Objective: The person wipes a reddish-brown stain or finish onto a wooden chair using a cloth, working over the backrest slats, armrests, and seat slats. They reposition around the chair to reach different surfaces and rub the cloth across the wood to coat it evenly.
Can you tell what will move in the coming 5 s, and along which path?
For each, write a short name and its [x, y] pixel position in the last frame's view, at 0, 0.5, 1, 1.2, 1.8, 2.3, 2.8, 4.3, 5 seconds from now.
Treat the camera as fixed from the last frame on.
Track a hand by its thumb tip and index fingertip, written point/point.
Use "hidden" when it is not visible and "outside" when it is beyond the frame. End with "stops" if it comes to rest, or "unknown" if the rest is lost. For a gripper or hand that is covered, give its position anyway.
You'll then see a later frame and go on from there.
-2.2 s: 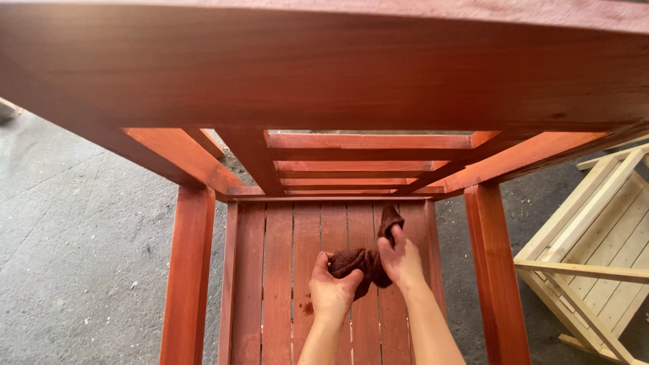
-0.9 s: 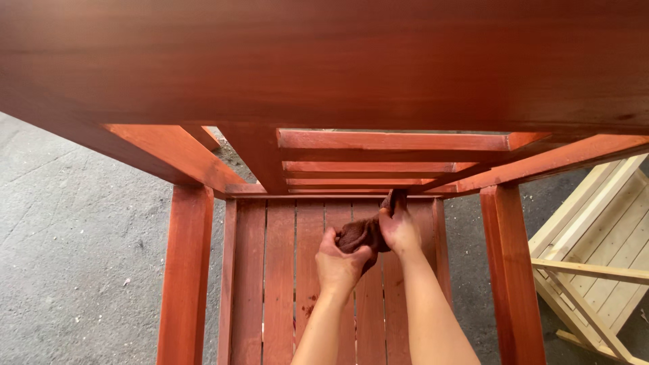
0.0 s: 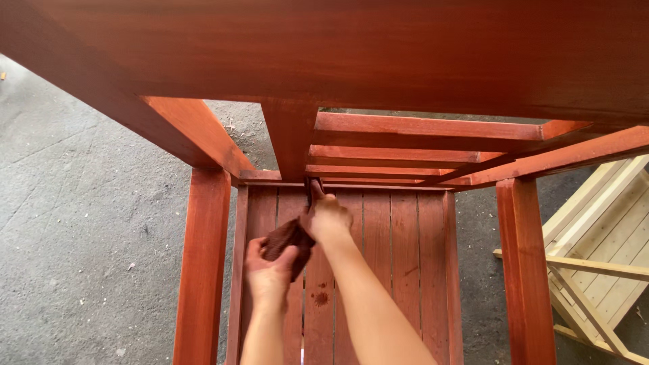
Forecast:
dark brown staining cloth: [291, 238] [376, 239] [288, 241] [290, 246] [272, 240] [279, 235] [265, 241] [265, 222] [262, 172]
left hand: [298, 251]/[276, 242] [375, 260]/[361, 248] [278, 258]/[263, 256] [282, 262]/[266, 260] [277, 263]/[263, 262] [282, 250]/[271, 249] [278, 245]/[270, 251] [273, 239]/[248, 232] [263, 219]/[255, 199]
right hand: [309, 216]/[317, 184] [393, 207]/[399, 208] [294, 210]/[312, 175] [297, 219]/[309, 193] [274, 215]/[286, 188] [282, 215]/[286, 188] [262, 210]/[262, 191] [259, 193]/[279, 179] [276, 172]/[293, 157]

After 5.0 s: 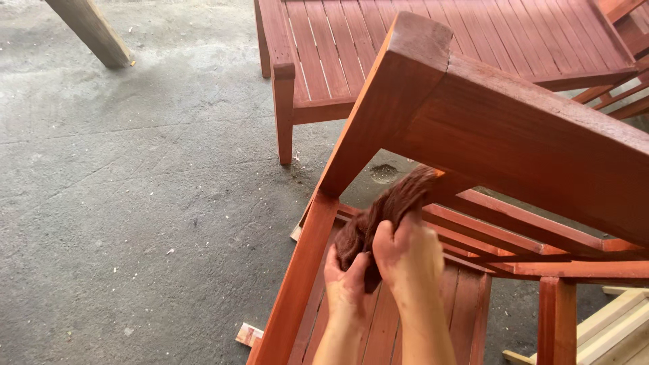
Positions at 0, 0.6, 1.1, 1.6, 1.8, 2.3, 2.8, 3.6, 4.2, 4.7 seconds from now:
dark brown staining cloth: [375, 220] [379, 228] [386, 234] [385, 189] [396, 177] [393, 184] [411, 188] [376, 201] [347, 228] [453, 321]
left hand: [368, 256]/[356, 237] [383, 213]/[378, 210] [389, 232]/[378, 215] [403, 202]/[385, 180] [417, 188]/[400, 167] [390, 216]/[392, 179] [413, 198]/[413, 159] [379, 229]/[375, 188] [350, 243]/[343, 221] [419, 290]/[445, 302]
right hand: [392, 224]/[401, 216] [373, 235]/[371, 221] [406, 242]/[390, 225] [384, 254]/[375, 249] [378, 267]/[372, 266] [391, 266]/[384, 258] [460, 242]/[458, 219] [463, 260]/[464, 241] [446, 291]/[443, 275] [485, 332]/[448, 305]

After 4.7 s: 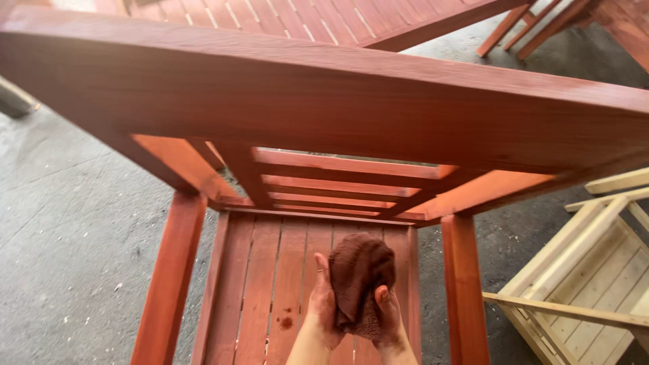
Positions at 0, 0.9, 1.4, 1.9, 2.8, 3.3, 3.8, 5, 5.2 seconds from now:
dark brown staining cloth: [361, 279] [475, 226] [462, 214] [449, 206] [391, 229] [333, 274] [221, 230] [207, 177] [219, 186]
left hand: [314, 257]/[355, 261] [383, 264]/[380, 254] [356, 275]/[357, 263] [371, 257]/[369, 244] [348, 266]/[349, 256] [320, 247]/[313, 235] [190, 237]/[217, 225] [135, 234]/[134, 226] [141, 241]/[141, 231]
right hand: [388, 281]/[363, 264] [472, 219]/[493, 211] [478, 199]/[478, 181] [436, 218]/[457, 185] [396, 229]/[400, 208] [345, 274]/[343, 251] [211, 230]/[228, 202] [209, 163]/[215, 143] [220, 176]/[226, 154]

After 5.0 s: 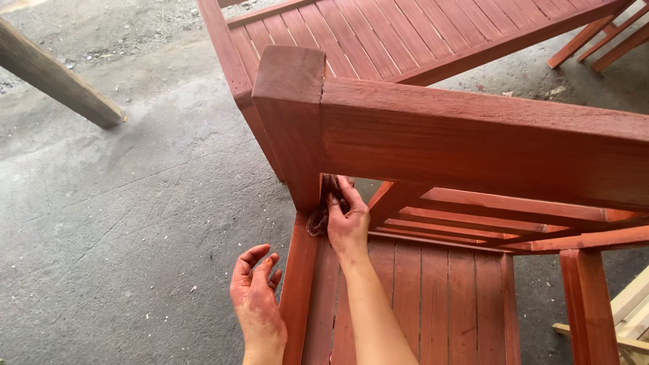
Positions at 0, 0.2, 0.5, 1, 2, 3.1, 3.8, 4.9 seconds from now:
dark brown staining cloth: [327, 203] [327, 209] [327, 234] [346, 280] [587, 293] [648, 265] outside [524, 245]
left hand: [269, 258]/[265, 249] [273, 264]/[270, 253] [280, 264]/[277, 254] [324, 276]/[324, 264] [599, 277]/[544, 259] outside/[614, 226] outside [524, 277]/[515, 225]
right hand: [330, 189]/[334, 170] [330, 200]/[335, 177] [332, 223]/[331, 197] [350, 272]/[356, 247] [608, 305]/[622, 284] outside outside outside

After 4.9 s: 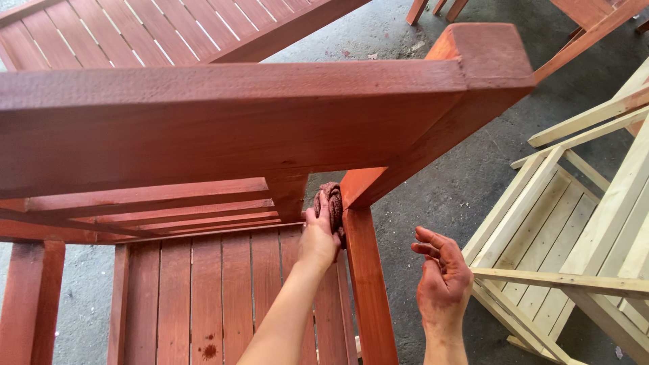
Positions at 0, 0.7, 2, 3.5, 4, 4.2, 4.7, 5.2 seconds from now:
dark brown staining cloth: [331, 206] [333, 217] [544, 192] outside [141, 154] [270, 151] [533, 103] [469, 40]
left hand: [334, 237]/[320, 188] [337, 244]/[324, 198] outside/[498, 83] outside outside outside [114, 210]/[144, 154] [186, 195]/[217, 140]
right hand: [430, 263]/[418, 230] [407, 309]/[399, 279] [568, 231]/[645, 86] outside [213, 192]/[190, 193] [315, 193]/[270, 188] [531, 156]/[505, 143] [474, 110]/outside

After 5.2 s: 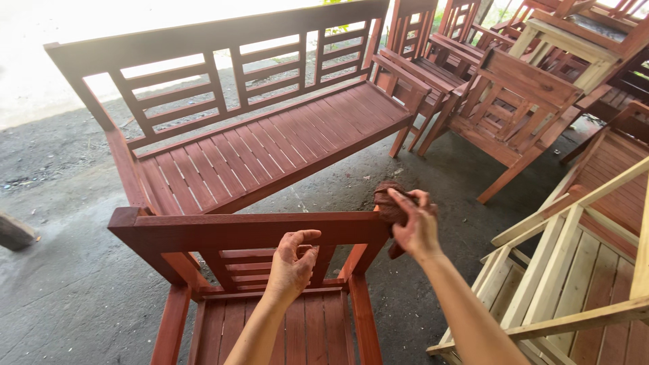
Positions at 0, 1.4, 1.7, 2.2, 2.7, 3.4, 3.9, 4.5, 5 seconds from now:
dark brown staining cloth: [392, 206] [257, 232] [170, 238] [36, 268] [191, 242] [83, 270] [162, 287] [167, 320] outside
left hand: [314, 250]/[320, 237] [136, 287]/[145, 268] [82, 307]/[91, 287] [29, 327]/[37, 306] [56, 331]/[65, 312] [74, 318]/[75, 298] [111, 355]/[109, 341] outside outside
right hand: [399, 228]/[391, 193] [229, 228]/[249, 231] [143, 237]/[154, 233] [37, 289]/[29, 282] [168, 245]/[180, 244] [84, 286]/[83, 276] [164, 297]/[157, 278] [155, 349]/[152, 327] outside

